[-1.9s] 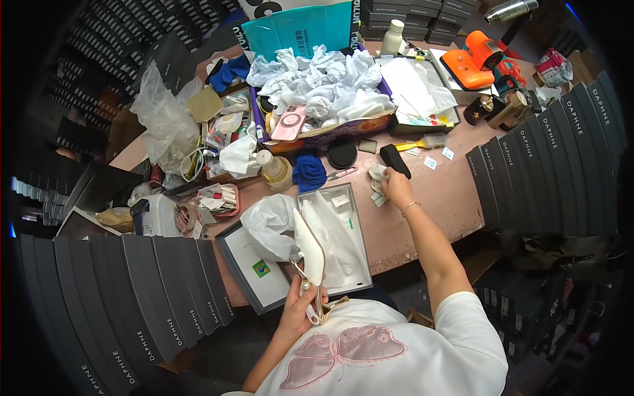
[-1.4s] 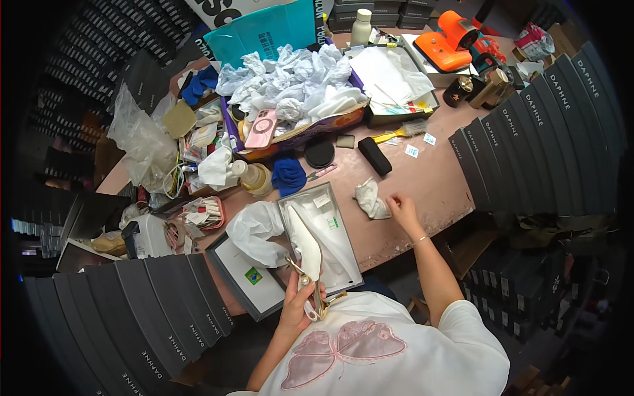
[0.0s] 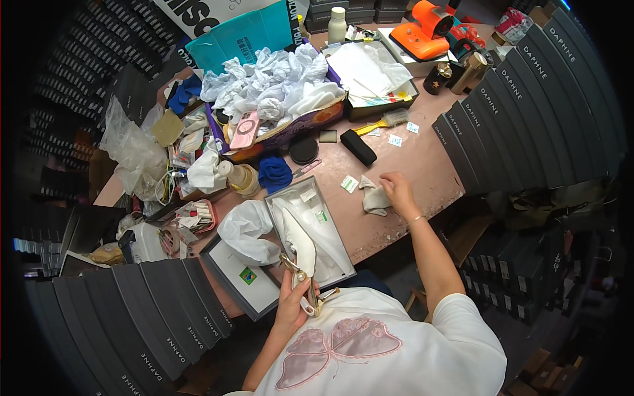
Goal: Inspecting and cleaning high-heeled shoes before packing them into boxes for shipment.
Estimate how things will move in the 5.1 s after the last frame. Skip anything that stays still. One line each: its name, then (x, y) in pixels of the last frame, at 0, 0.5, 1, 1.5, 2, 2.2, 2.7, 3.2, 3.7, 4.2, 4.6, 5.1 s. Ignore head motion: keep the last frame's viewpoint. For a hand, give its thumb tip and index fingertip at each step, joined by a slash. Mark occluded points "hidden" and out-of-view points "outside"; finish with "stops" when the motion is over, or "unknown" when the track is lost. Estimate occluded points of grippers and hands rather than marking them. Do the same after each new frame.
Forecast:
white slingback high-heeled shoe: (302, 255) (287, 252) (299, 257) (298, 267) (293, 266) (291, 264) (283, 263) (266, 259) (271, 256) (277, 258) (274, 257) (256, 259)
small off-white cleaning cloth: (374, 197) (356, 216) (322, 281) (318, 279) (304, 296) (314, 284) (313, 285) (337, 272) (286, 288) (300, 296) (311, 303) (326, 311)
left hand: (309, 280)/(303, 266) (291, 279)/(297, 262) (293, 281)/(305, 261) (293, 285)/(310, 275) (290, 286)/(303, 274) (288, 285)/(300, 271) (280, 282)/(299, 269) (254, 268)/(290, 263) (260, 274)/(284, 261) (270, 275)/(288, 259) (269, 272)/(286, 260) (250, 268)/(276, 262)
right hand: (383, 182)/(384, 175) (362, 209)/(363, 209) (312, 299)/(309, 288) (309, 315)/(298, 306) (307, 306)/(300, 301) (307, 314)/(301, 311) (308, 325)/(304, 322) (349, 278)/(347, 272) (293, 299)/(285, 294) (292, 298)/(288, 295) (294, 312)/(291, 309) (337, 313)/(336, 310)

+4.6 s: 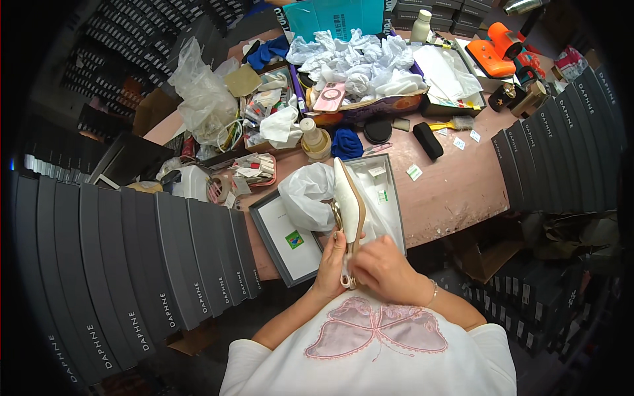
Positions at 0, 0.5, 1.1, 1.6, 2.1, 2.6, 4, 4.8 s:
white slingback high-heeled shoe: (349, 214) (332, 212) (329, 215) (333, 219) (334, 213) (343, 213) (316, 188) (316, 188)
small off-white cleaning cloth: (380, 264) (393, 273) (363, 271) (337, 251) (337, 294) (364, 258) (418, 156) (418, 156)
translucent white shoe bag: (376, 210) (376, 210) (376, 210) (376, 210) (376, 210) (376, 210) (347, 202) (328, 217)
left hand: (337, 229)/(354, 222) (320, 222)/(345, 222) (309, 238)/(340, 223) (314, 242)/(345, 226) (322, 217)/(341, 213) (321, 226)/(342, 213) (362, 244)/(342, 216) (299, 239)/(314, 230)
right hand: (356, 273)/(355, 268) (407, 275)/(406, 272) (364, 275)/(364, 268) (346, 263)/(336, 251) (345, 302)/(338, 296) (367, 275)/(361, 267) (353, 228)/(358, 200) (352, 255)/(356, 236)

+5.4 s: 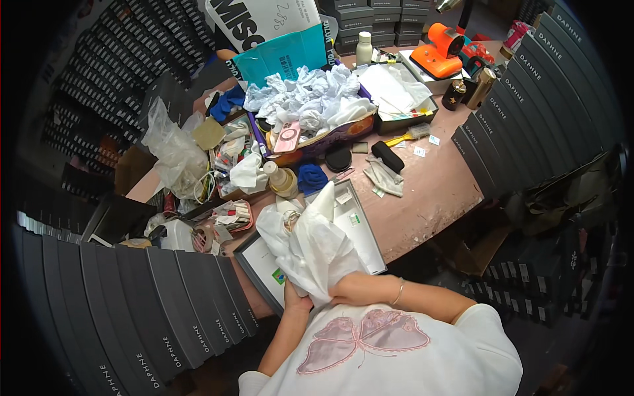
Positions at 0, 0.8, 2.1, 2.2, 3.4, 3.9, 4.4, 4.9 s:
white slingback high-heeled shoe: (323, 203) (331, 229) (392, 191) (386, 199) (310, 261) (316, 257) (321, 265) (322, 263)
translucent white shoe bag: (317, 247) (321, 229) (357, 231) (358, 231) (350, 224) stops
left hand: (286, 265)/(299, 257) (250, 240)/(260, 227) (357, 269)/(358, 258) (355, 266)/(356, 255) (313, 271)/(310, 257) (290, 244)/(307, 238) (300, 235)/(300, 226) (299, 231)/(304, 223)
right hand: (338, 303)/(336, 296) (410, 214)/(401, 217) (410, 200)/(409, 197) (407, 207)/(408, 200) (334, 239)/(334, 236) (301, 261)/(310, 257) (320, 271)/(313, 267) (304, 251)/(304, 239)

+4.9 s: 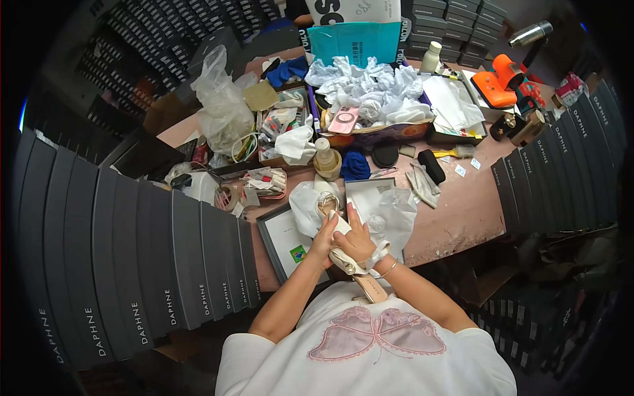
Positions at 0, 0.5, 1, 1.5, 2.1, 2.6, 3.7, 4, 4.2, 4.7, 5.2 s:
white slingback high-heeled shoe: (347, 252) (349, 256) (343, 256) (337, 247) (340, 250) (350, 245) (326, 240) (325, 242) (338, 238) (340, 245) (339, 247)
crumpled paper shoe stuffing: (376, 223) (376, 223) (376, 223) (373, 220) (368, 216) (349, 236) hidden hidden hidden hidden hidden
left hand: (334, 215)/(339, 208) (342, 219)/(343, 208) (330, 217)/(339, 209) (335, 249)/(336, 237) (339, 259)/(338, 237) (347, 254)/(335, 230) (322, 230)/(354, 220) (317, 229)/(352, 220) (303, 234)/(324, 220) (297, 253)/(314, 247) (295, 253)/(314, 248)
right hand: (333, 236)/(334, 225) (338, 246)/(345, 241) (342, 280)/(343, 263) (374, 231)/(364, 226) (368, 235)/(366, 214) (357, 252)/(356, 246) (348, 297)/(347, 285) (351, 295)/(347, 290) (382, 245)/(372, 259) (392, 233)/(385, 245) (385, 229)/(389, 218)

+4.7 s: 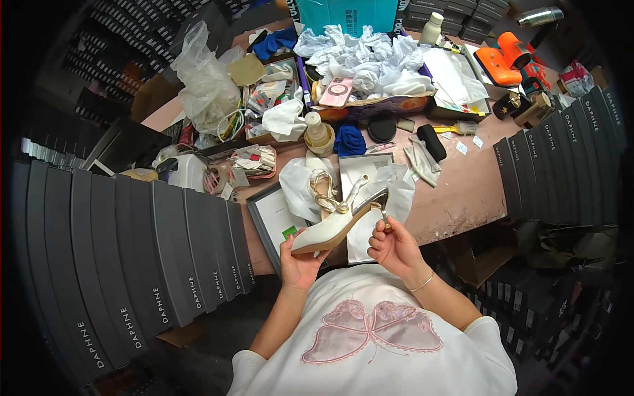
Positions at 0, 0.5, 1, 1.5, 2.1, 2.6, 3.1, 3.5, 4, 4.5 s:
white slingback high-heeled shoe: (335, 228) (334, 229) (334, 239) (338, 235) (340, 236) (338, 263) (357, 268) (340, 228) (372, 242) (366, 249)
small off-white cleaning cloth: (422, 161) (422, 161) (422, 161) (422, 161) (422, 161) (422, 161) (413, 161) (418, 169) (376, 182) (365, 185)
left hand: (289, 236)/(307, 229) (287, 236)/(307, 229) (282, 233)/(309, 233) (290, 235)/(317, 240) (299, 236)/(320, 239) (355, 252)/(359, 218) (358, 272)/(368, 243) (328, 196)/(325, 179) (359, 200)/(347, 177) (353, 212)/(338, 187)
right hand: (391, 215)/(383, 228) (384, 212)/(389, 199) (389, 204)/(372, 217) (395, 201)/(372, 211) (392, 209)/(380, 210) (378, 204)/(364, 219) (415, 147)/(412, 141) (424, 160)/(423, 157) (378, 198)/(379, 183) (372, 206)/(366, 188)

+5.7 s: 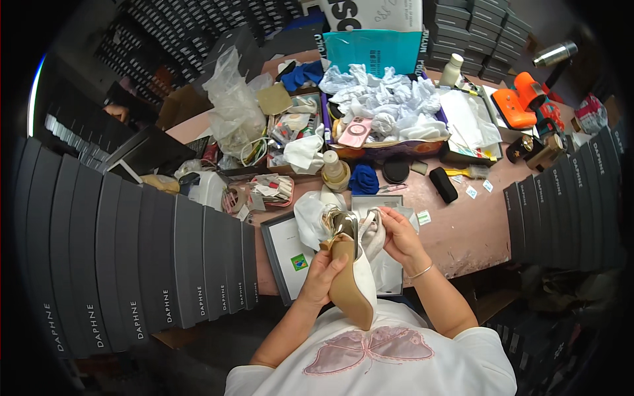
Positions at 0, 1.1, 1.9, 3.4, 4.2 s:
white slingback high-heeled shoe: (351, 272) (313, 268) (329, 270) (332, 287) (422, 268)
small off-white cleaning cloth: (386, 220) (379, 178) (339, 225) (391, 232) (419, 191)
clear plastic bottle with white cap: (334, 168) (361, 160) (336, 168) stops
left hand: (342, 254)/(346, 239) (303, 253)/(307, 235) (317, 252)/(322, 235) (346, 289)/(347, 271) (371, 239)/(374, 222)
right hand: (382, 210)/(374, 207) (383, 154)/(392, 146) (341, 222)/(334, 213) (401, 225)/(391, 215) (434, 309)/(421, 277)

